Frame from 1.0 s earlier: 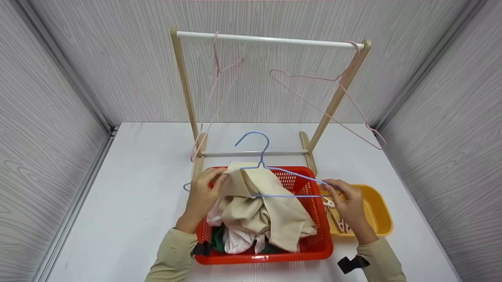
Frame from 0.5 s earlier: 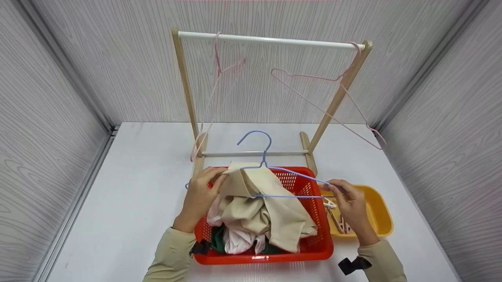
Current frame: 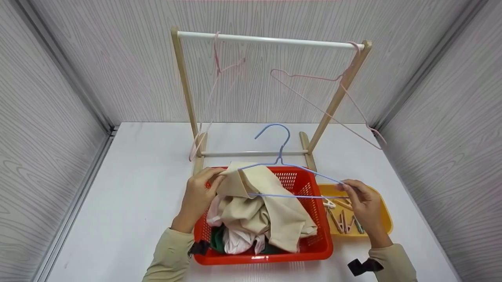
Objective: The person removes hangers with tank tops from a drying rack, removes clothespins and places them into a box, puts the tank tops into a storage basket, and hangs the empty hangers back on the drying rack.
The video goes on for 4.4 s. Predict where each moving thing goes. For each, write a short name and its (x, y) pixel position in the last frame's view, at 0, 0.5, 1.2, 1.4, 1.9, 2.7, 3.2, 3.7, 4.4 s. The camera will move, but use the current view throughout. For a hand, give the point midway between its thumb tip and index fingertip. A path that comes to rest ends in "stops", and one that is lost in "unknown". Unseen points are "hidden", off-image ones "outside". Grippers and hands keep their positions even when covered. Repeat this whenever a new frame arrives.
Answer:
blue wire hanger: (279, 165) (297, 162) (316, 159) (330, 152) (322, 143) (310, 142) (302, 140) (296, 131) (299, 104)
left hand: (223, 170) (220, 170) (214, 169) (210, 169) (218, 174) (240, 202) (238, 216) (236, 206) (230, 199)
right hand: (339, 182) (357, 182) (376, 184) (385, 183) (379, 180) (368, 178) (359, 176) (353, 169) (351, 150)

